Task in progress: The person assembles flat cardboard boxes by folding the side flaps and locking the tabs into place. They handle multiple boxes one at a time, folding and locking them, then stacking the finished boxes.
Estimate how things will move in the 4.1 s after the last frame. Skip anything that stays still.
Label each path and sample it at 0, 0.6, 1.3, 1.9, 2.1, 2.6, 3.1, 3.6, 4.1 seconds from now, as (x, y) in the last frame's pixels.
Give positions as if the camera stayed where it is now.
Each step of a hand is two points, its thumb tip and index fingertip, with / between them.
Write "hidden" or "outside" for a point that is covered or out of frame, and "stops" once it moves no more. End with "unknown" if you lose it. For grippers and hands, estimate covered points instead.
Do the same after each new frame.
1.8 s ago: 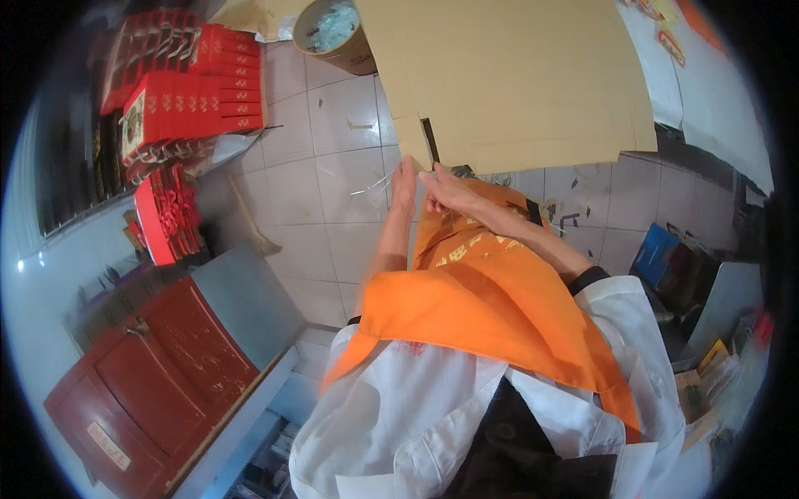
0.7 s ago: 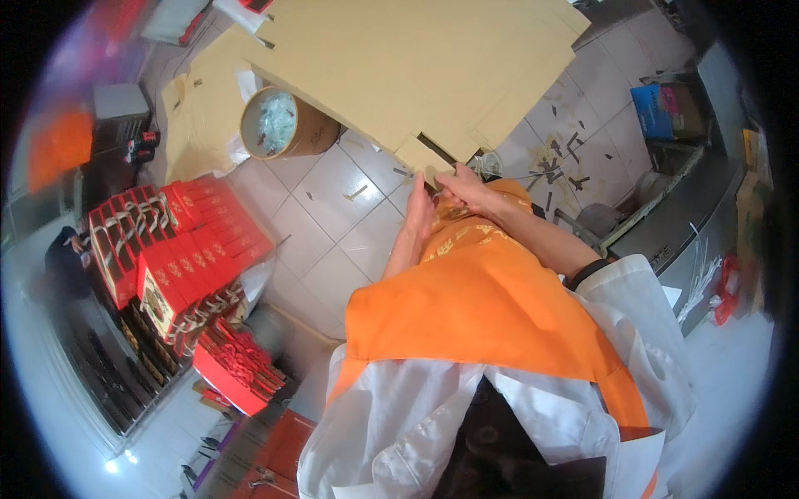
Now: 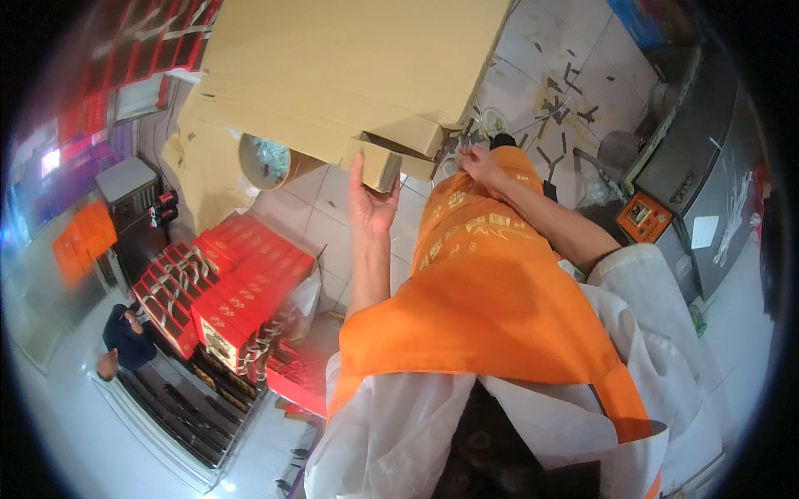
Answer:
left hand: (359, 156)/(367, 154) (349, 147)/(364, 144) (348, 146)/(364, 141) (347, 143)/(360, 139) (348, 143)/(361, 138) (350, 143)/(364, 139) (382, 166)/(396, 160) (403, 177)/(405, 170) (377, 171)/(406, 167)
right hand: (452, 159)/(454, 159) (425, 153)/(431, 158) (427, 156)/(431, 161) (415, 162)/(422, 147) (411, 148)/(412, 138) (436, 159)/(440, 158) (435, 152)/(439, 159) stops

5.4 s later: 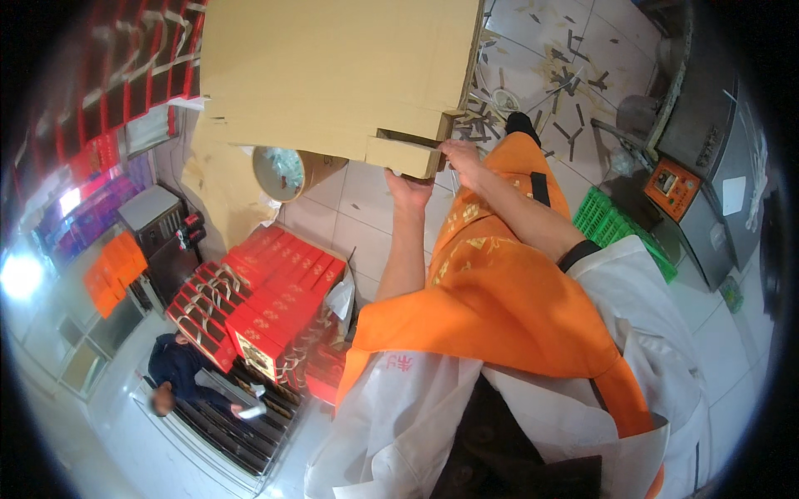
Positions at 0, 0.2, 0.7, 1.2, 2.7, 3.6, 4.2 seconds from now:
stack of flat brown cardboard box blanks: (340, 60) (340, 61) (341, 61) (344, 42) (365, 69) (334, 38) (353, 47)
left hand: (386, 156)/(409, 143) (373, 151)/(398, 133) (381, 160)/(401, 145) (400, 164)/(407, 150) (429, 170)/(427, 163) (437, 129)/(436, 123) (462, 117)/(456, 106)
right hand: (439, 146)/(438, 151) (443, 146)/(448, 152) (521, 150)/(533, 137) (447, 143)/(443, 139) (504, 157)/(500, 154) (467, 104)/(462, 107) (466, 87)/(468, 97)

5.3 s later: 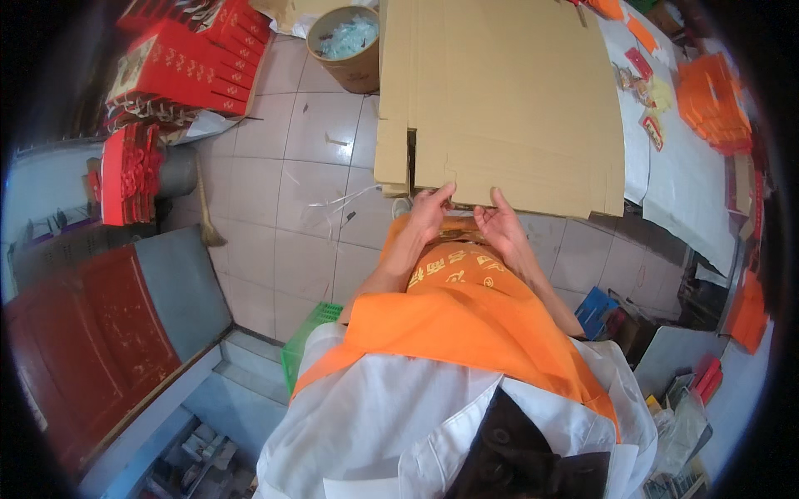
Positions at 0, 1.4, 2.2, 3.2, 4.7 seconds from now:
stack of flat brown cardboard box blanks: (499, 94) (494, 112) (489, 102) (487, 104) (484, 110)
left hand: (450, 184)/(449, 183) (431, 220)/(417, 212) (450, 195)/(452, 196) (453, 187)/(454, 181) (453, 189)/(454, 185)

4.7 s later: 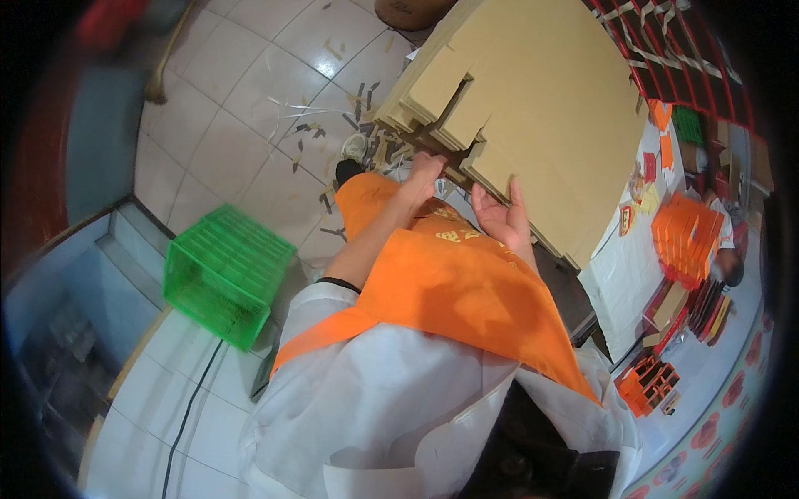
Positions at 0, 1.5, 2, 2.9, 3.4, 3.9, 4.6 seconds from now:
stack of flat brown cardboard box blanks: (537, 112) (539, 108) (538, 105) (539, 108) (561, 116) (563, 116) (530, 112)
left hand: (449, 156)/(451, 153) (388, 169)/(377, 163) (436, 166)/(428, 159) (440, 165)/(441, 169) (430, 159)/(432, 153) (432, 158)/(439, 155) (375, 171)/(370, 165)
right hand: (516, 179)/(492, 177) (523, 178)/(484, 178) (522, 175)/(481, 178) (503, 189)/(471, 190) (510, 184)/(480, 174) (514, 183)/(484, 173) (521, 186)/(477, 185)

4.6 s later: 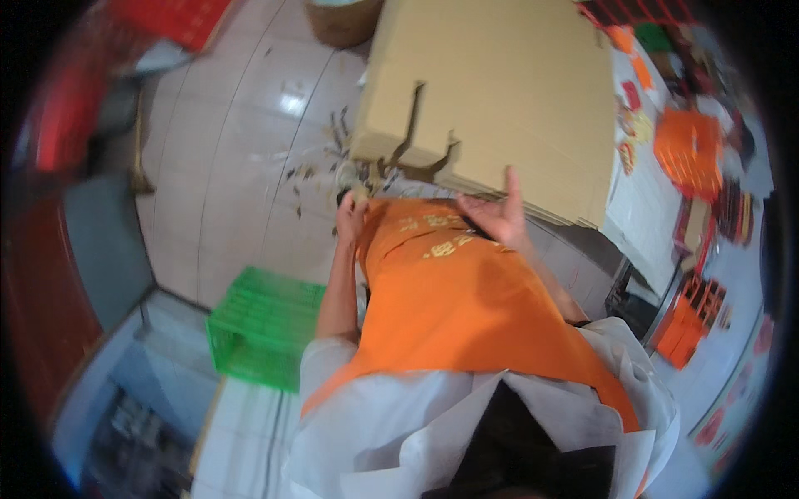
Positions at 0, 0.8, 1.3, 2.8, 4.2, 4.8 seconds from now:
stack of flat brown cardboard box blanks: (493, 94) (508, 88) (505, 78) (502, 60) stops
left hand: (369, 201)/(363, 196) (420, 171)/(417, 165) (415, 169)/(415, 166) (419, 178)/(422, 173) (421, 171)/(415, 167) (426, 161)/(424, 159)
right hand: (509, 171)/(469, 184) (511, 163)/(476, 172) (495, 169)/(455, 182) (495, 181)/(479, 175) (523, 155)/(486, 167) (523, 155)/(489, 161)

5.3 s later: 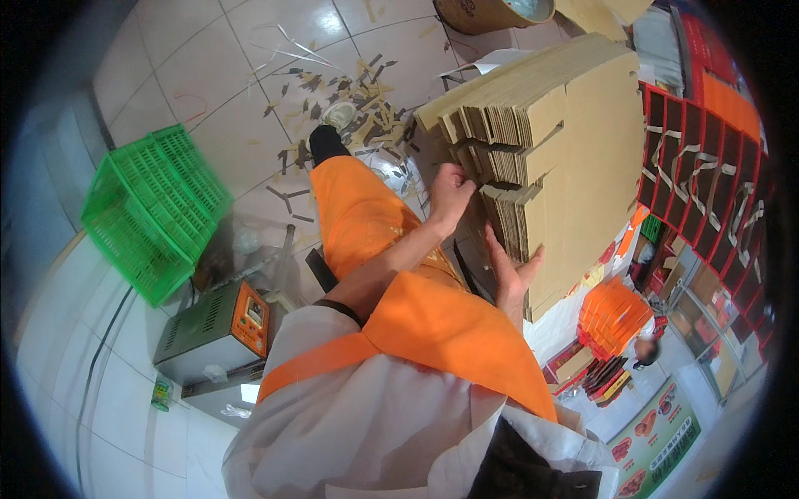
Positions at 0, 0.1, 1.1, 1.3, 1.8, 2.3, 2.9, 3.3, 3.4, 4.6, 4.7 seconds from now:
stack of flat brown cardboard box blanks: (578, 162) (578, 164) (579, 166) (578, 166) (575, 166) (570, 162) (542, 154) stops
left hand: (468, 182)/(462, 175) (465, 179)/(461, 174) (490, 177)/(494, 178) (451, 187)/(452, 184) (448, 167)/(450, 162) (435, 166)/(437, 160) (430, 118)/(416, 88) (458, 85)/(453, 54) (467, 100)/(479, 73) (500, 262)/(525, 251) (498, 260)/(523, 249)
right hand: (545, 245)/(503, 224) (546, 245)/(503, 224) (550, 246)/(506, 227) (548, 245)/(507, 225) (539, 241)/(506, 220) (536, 240)/(503, 220) (488, 260)/(476, 259) (476, 289)/(472, 280) (486, 286)/(481, 277) (484, 266)/(477, 269) (485, 264)/(478, 264)

